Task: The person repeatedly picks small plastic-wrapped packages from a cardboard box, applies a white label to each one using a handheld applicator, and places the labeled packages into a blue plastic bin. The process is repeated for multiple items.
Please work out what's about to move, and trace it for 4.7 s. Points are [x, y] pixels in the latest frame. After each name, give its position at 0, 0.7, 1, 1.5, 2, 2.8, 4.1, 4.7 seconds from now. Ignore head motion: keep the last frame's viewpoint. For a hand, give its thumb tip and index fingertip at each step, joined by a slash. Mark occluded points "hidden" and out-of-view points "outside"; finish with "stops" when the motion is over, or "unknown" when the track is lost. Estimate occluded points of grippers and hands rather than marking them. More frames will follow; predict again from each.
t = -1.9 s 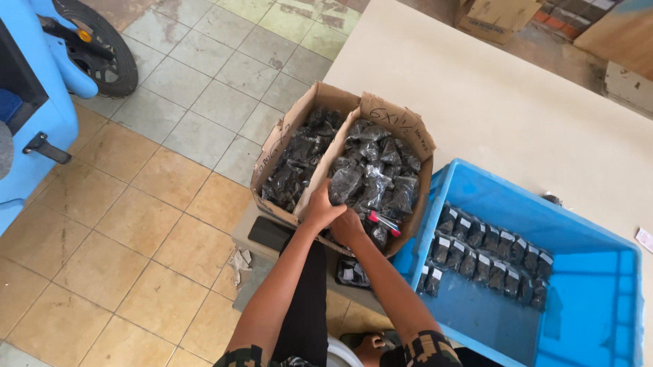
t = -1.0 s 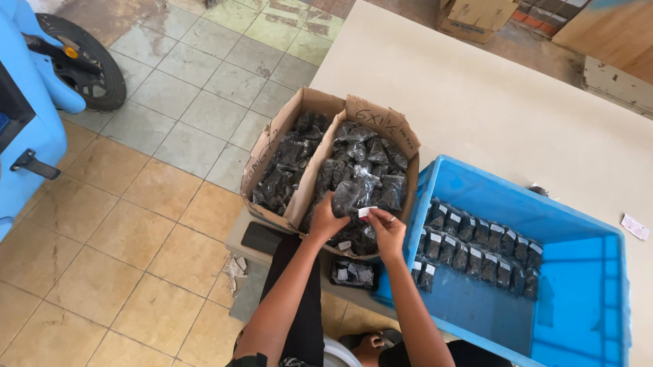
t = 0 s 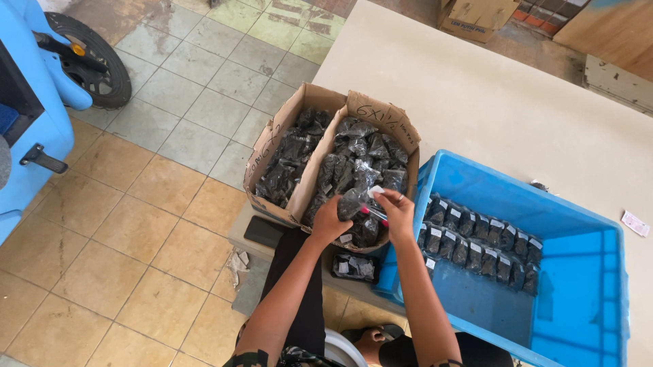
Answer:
clear plastic bag of black screws: [351, 203] [350, 211] [348, 212] [348, 215] [350, 216] [350, 213] [355, 216] [355, 213]
small white paper label: [375, 191] [354, 208] [351, 208] [349, 212] [350, 216] [349, 212] [358, 214] [356, 210]
left hand: [352, 220]/[344, 194] [350, 225]/[347, 202] [348, 221]/[348, 202] [350, 225]/[350, 205] [351, 226]/[351, 210] [351, 224]/[351, 204] [358, 196]/[353, 200] [354, 192]/[348, 202]
right hand: [372, 194]/[377, 188] [359, 210]/[362, 210] [358, 210]/[360, 211] [350, 219]/[352, 212] [353, 217]/[357, 214] [355, 219]/[365, 216] [374, 203]/[372, 195] [366, 201]/[367, 200]

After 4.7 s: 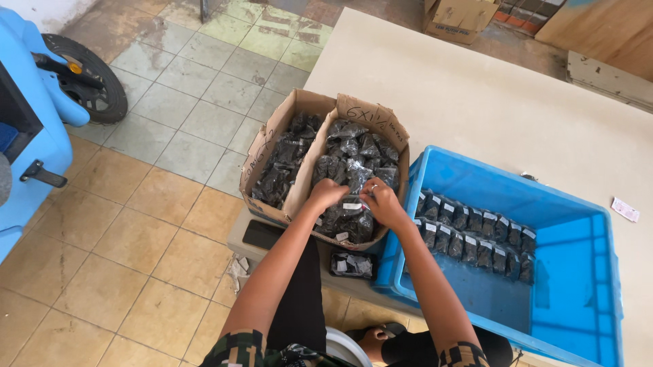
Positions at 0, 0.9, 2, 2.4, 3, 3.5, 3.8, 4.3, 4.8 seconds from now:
clear plastic bag of black screws: [350, 209] [349, 210] [355, 205] [352, 201] [363, 211] [363, 214] [362, 218] [363, 215] [358, 207]
small white paper label: [351, 206] [351, 208] [356, 200] [351, 195] [364, 203] [364, 206] [366, 210] [365, 207] [359, 197]
pink and white stapler: [365, 206] [365, 206] [365, 206] [372, 198] [391, 174] [383, 182] [385, 179] [384, 178] [389, 175]
left hand: [348, 189]/[342, 199] [351, 192]/[345, 201] [357, 189]/[358, 194] [351, 183]/[350, 188] [366, 193]/[364, 196] [364, 196]/[363, 199] [369, 201]/[366, 203] [366, 194]/[364, 199] [362, 183]/[360, 187]
right hand: [360, 197]/[360, 196] [361, 198]/[359, 195] [366, 186]/[367, 191] [367, 204]/[371, 196] [418, 169]/[398, 171] [403, 176]/[380, 180] [406, 182]/[385, 187] [407, 172]/[392, 180] [362, 189]/[380, 190]

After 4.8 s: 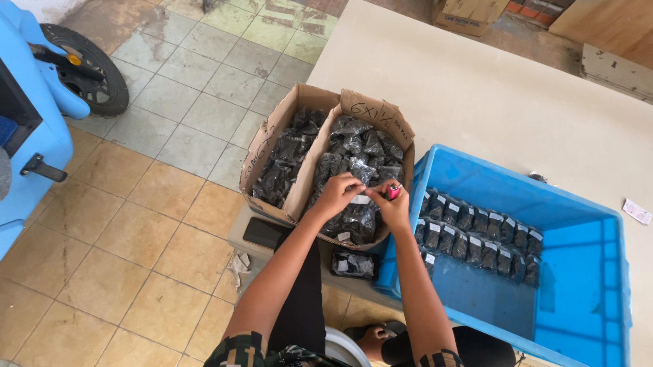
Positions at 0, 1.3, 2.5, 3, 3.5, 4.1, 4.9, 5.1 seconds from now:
clear plastic bag of black screws: [359, 210] [366, 206] [368, 219] [361, 209] [336, 194] [412, 224] [461, 272] [453, 277]
small white paper label: [360, 200] [369, 198] hidden [360, 202] [338, 185] [415, 221] [466, 262] [456, 266]
pink and white stapler: [392, 192] [401, 198] [386, 189] [392, 185] [359, 198] [356, 213] stops
left hand: [364, 185]/[362, 189] [361, 186]/[363, 188] [372, 200]/[373, 203] [353, 193]/[355, 195] [323, 177]/[326, 178] [417, 229]/[404, 213] [461, 267]/[453, 261] [452, 273]/[444, 267]
right hand: [364, 191]/[382, 193] [419, 173]/[407, 182] [412, 179]/[383, 189] [417, 174]/[393, 177] [350, 203]/[353, 189] [414, 235]/[420, 222] [463, 271]/[470, 266] [455, 274]/[462, 269]

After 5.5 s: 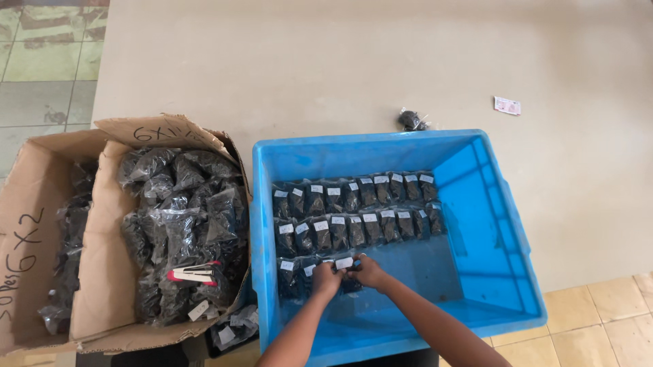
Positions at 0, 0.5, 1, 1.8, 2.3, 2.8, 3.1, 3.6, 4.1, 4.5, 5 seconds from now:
clear plastic bag of black screws: [348, 274] [348, 275] [348, 274] [340, 285] [334, 294] stops
small white paper label: [344, 263] [346, 263] [346, 261] [339, 272] [333, 281] stops
clear plastic bag of black screws: hidden hidden hidden hidden hidden hidden hidden [131, 308] [138, 321] [108, 305] [128, 285]
left hand: [346, 269]/[339, 268] [346, 268]/[339, 271] [345, 270]/[342, 271] [258, 289]/[262, 279] [118, 339]/[126, 331] [106, 316]/[108, 306] [108, 316]/[108, 310] [82, 323]/[80, 314] [126, 320]/[129, 303] [66, 311]/[89, 296] [144, 296]/[158, 280]
right hand: [346, 272]/[352, 261] [348, 271]/[350, 261] [350, 269]/[354, 261] [288, 278]/[286, 277] [186, 315]/[186, 315] [146, 348]/[125, 340] [146, 340]/[135, 340] [137, 319]/[142, 300] [143, 320]/[144, 323] [140, 310]/[143, 288] [151, 282]/[161, 257]

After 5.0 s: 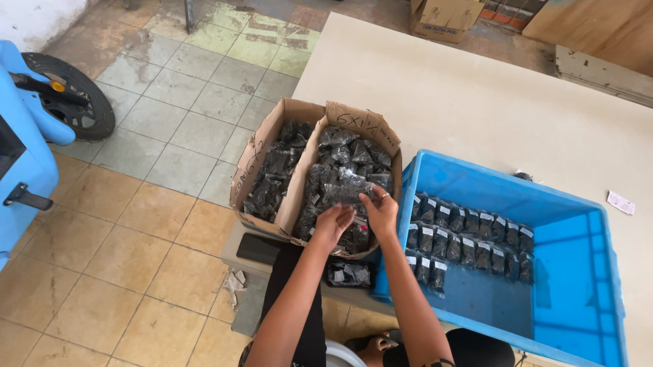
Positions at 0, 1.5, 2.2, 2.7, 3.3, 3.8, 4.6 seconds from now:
clear plastic bag of black screws: [347, 194] [353, 225] [352, 230] [353, 229] [353, 235] [351, 236] [351, 226]
left hand: [343, 206]/[345, 203] [354, 209]/[357, 206] [354, 212]/[359, 208] [352, 211]/[356, 216] [357, 218]/[358, 221] [355, 221]/[356, 219] [350, 207]/[355, 213]
right hand: [362, 196]/[370, 185] [368, 206]/[365, 204] [361, 216]/[359, 211] [360, 219]/[360, 209] [365, 217]/[362, 216] [361, 215]/[358, 216] [362, 209]/[359, 207]

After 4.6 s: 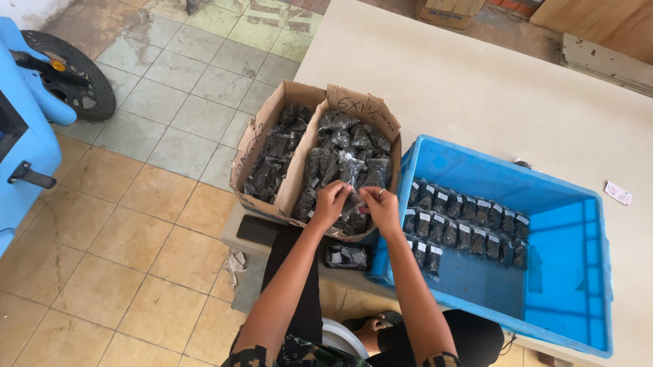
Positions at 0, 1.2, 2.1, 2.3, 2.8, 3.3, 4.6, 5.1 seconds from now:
left hand: [350, 188]/[355, 194] [361, 196]/[363, 187] [358, 201]/[357, 198] [361, 201]/[358, 198] [360, 203]/[352, 194] [361, 194]/[364, 196] [365, 212]/[359, 194] [359, 206]/[350, 196]
right hand: [362, 191]/[359, 188] [368, 198]/[364, 193] [362, 204]/[359, 201] [364, 203]/[360, 201] [362, 204]/[359, 201] [368, 197]/[365, 196] [370, 196]/[366, 194] [355, 205]/[357, 202]

